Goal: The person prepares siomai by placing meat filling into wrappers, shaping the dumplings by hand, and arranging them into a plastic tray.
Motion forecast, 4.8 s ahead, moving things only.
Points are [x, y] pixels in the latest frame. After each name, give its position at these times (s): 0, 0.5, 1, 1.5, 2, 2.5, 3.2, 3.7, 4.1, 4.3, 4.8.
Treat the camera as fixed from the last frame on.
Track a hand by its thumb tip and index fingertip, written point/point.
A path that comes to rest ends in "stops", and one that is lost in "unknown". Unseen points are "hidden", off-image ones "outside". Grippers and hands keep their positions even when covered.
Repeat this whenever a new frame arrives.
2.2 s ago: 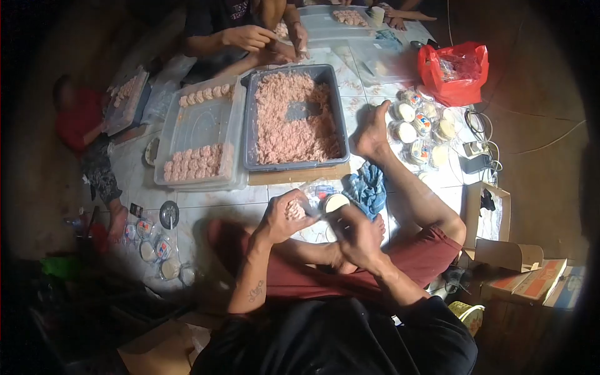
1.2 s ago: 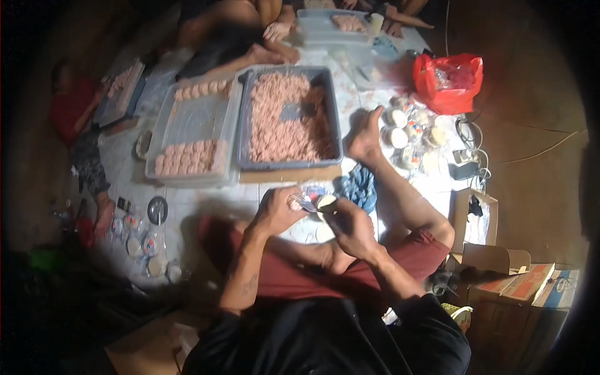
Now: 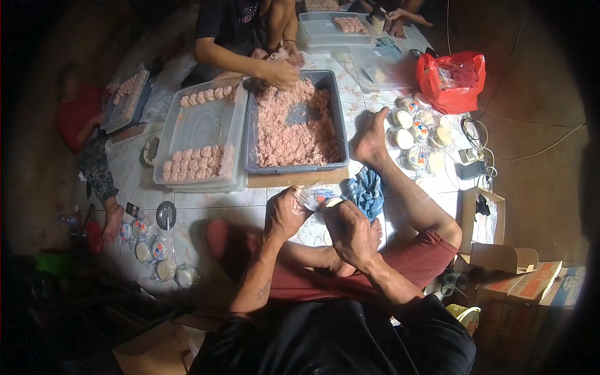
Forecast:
metal fork: [317, 210] [337, 197] [354, 182] [337, 158] [337, 188] [326, 204] [374, 213] [374, 217] [364, 194] [358, 182] [350, 185]
siomai dumpling with pink filling: [300, 203] [293, 212] [294, 204] [295, 213] [295, 207] [293, 208] [169, 136] [169, 161] stops
left hand: [320, 204]/[304, 198] [316, 224]/[304, 207] [319, 213]/[308, 199] [313, 228]/[305, 211] [318, 216]/[305, 203] [312, 214]/[305, 202] [176, 137]/[172, 132] [183, 136]/[172, 143] [188, 129]/[182, 114] [253, 154]/[250, 154] [339, 219]/[341, 209]
right hand: [333, 215]/[333, 212] [337, 204]/[337, 207] [364, 192]/[364, 191] [348, 169]/[350, 163] [347, 202]/[346, 196] [338, 216]/[339, 212] [366, 213]/[367, 211] [369, 215]/[369, 213] [368, 213]/[369, 214] [366, 192]/[367, 191] [360, 192]/[361, 191]

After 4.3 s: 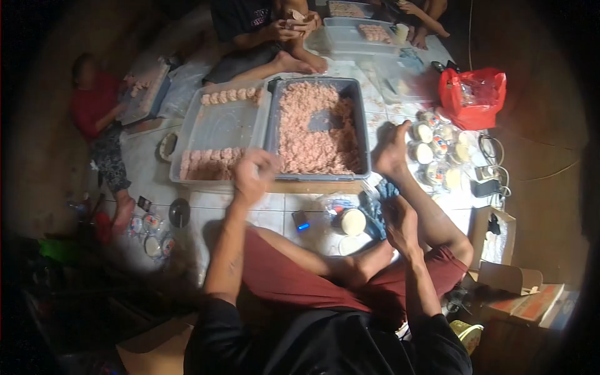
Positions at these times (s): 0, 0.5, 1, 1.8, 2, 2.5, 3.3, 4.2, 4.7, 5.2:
metal fork: [380, 197] [372, 199] [379, 188] hidden hidden hidden [346, 140] [359, 154] [385, 177] [383, 189]
round siomai wrapper with filling: hidden hidden [352, 206] [331, 218] [337, 209] [336, 210] [325, 200] [339, 213] [351, 231] [359, 231]
left hand: [278, 162]/[274, 162] [355, 230]/[358, 221] [348, 203]/[353, 201] [341, 204]/[342, 204] [347, 203]/[347, 205] [332, 190]/[332, 193] [320, 182]/[322, 184] [347, 209]/[347, 208] [355, 238]/[355, 225] [363, 237]/[364, 231]
right hand: [387, 207]/[388, 207] [381, 207]/[382, 206] [391, 200]/[393, 197] [343, 137]/[340, 128] [351, 132]/[349, 126] [363, 135]/[365, 124] [352, 149]/[349, 139] [369, 159]/[364, 154] [390, 184]/[390, 188] [387, 197]/[387, 197]

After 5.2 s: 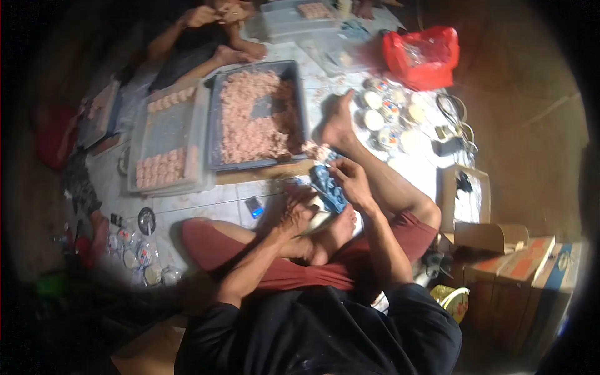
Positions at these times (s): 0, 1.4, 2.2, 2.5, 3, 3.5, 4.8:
metal fork: [323, 161] [236, 142] [269, 187] [266, 194] [279, 188] [273, 201] [287, 191]
round siomai wrapper with filling: [311, 208] [245, 186] [237, 187] [241, 189] [251, 199] [248, 197] [263, 201]
left hand: [316, 213]/[317, 207] [215, 174]/[249, 170] [198, 184]/[237, 158] [201, 175]/[249, 157] [213, 182]/[264, 176] [213, 184]/[253, 170] [229, 183]/[271, 182]
right hand: [330, 168]/[330, 168] [248, 132]/[247, 128] [293, 197]/[282, 185] [287, 201]/[272, 195] [298, 189]/[287, 186] [293, 207]/[282, 199] [311, 196]/[300, 189]

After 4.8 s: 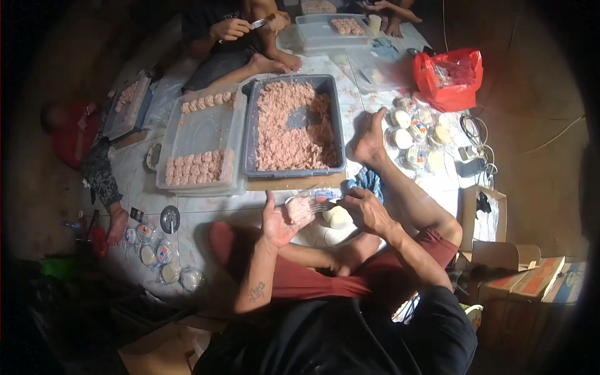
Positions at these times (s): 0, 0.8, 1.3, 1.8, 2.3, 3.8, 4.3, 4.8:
metal fork: [324, 202] [322, 189] [325, 196] [324, 210] [329, 219] [322, 225] [320, 224] [323, 211]
round siomai wrapper with filling: [299, 210] [299, 213] [307, 215] [306, 202] [296, 198] [299, 208] [292, 206] [289, 203]
left hand: [267, 189]/[308, 192] [282, 196]/[296, 185] [319, 219]/[321, 202] [322, 210]/[315, 194] [320, 208]/[307, 190] [324, 221]/[309, 201] [319, 217]/[304, 204] [310, 212]/[298, 189]
right hand: [347, 208]/[338, 201] [325, 197]/[328, 199] [320, 202]/[319, 197] [332, 214]/[327, 212] [333, 226]/[325, 229] [327, 230]/[321, 230] [332, 235]/[324, 232] [343, 220]/[339, 212]

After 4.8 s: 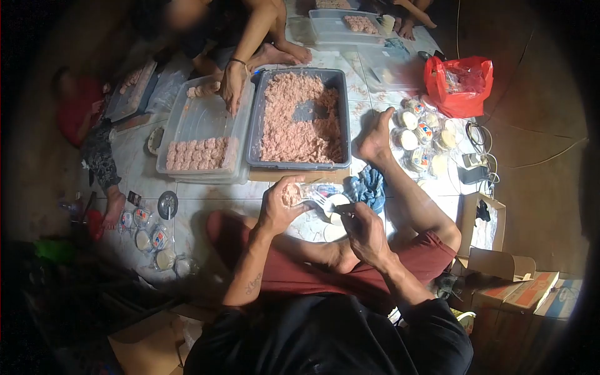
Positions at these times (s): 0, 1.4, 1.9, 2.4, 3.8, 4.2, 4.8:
metal fork: [327, 205] [326, 201] [339, 192] [346, 164] [267, 145] [274, 145] [312, 198]
round siomai wrapper with filling: [292, 195] [294, 202] [296, 200] [281, 205] [282, 198] [276, 190] [294, 191]
left hand: [313, 205]/[302, 181] [316, 211]/[307, 199] [315, 211]/[307, 202] [303, 206]/[290, 207] [301, 204]/[292, 197] [298, 199]/[289, 189] [311, 195]/[303, 184]
right hand: [346, 216]/[343, 208] [346, 215]/[345, 211] [351, 205]/[350, 201] [358, 169]/[358, 166] [269, 138]/[274, 140] [291, 144]/[287, 139] [330, 207]/[329, 203]

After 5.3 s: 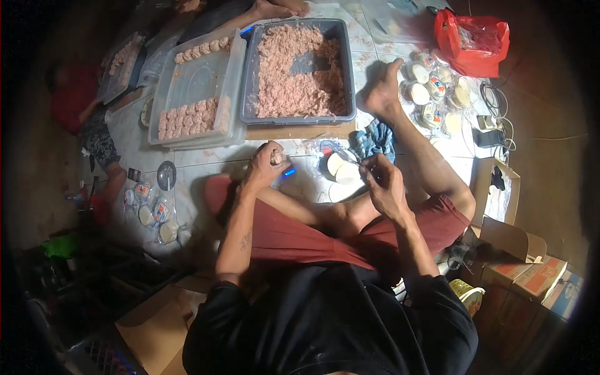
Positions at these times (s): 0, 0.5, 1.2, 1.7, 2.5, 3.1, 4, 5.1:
metal fork: [360, 164] [380, 158] [366, 139] [355, 120] [336, 88] [327, 130] [335, 147] [336, 171]
round siomai wrapper with filling: [277, 157] [290, 162] hidden hidden hidden hidden hidden hidden
round siomai wrapper with filling: [347, 173] [347, 173] [339, 184] [319, 146] [317, 138] [310, 124] [312, 152] [311, 160]
left hand: [289, 163]/[280, 150] [305, 161]/[291, 145] [337, 184]/[339, 173] [314, 130]/[305, 127] [278, 118]/[322, 120] [260, 109]/[315, 92] [268, 124]/[329, 126] [338, 170]/[326, 150]
right hand: [363, 169]/[366, 167] [384, 163]/[386, 162] [375, 140]/[374, 138] [376, 58]/[340, 63] [347, 89]/[346, 88] [342, 146]/[332, 132] [359, 164]/[343, 153] [341, 173]/[337, 169]

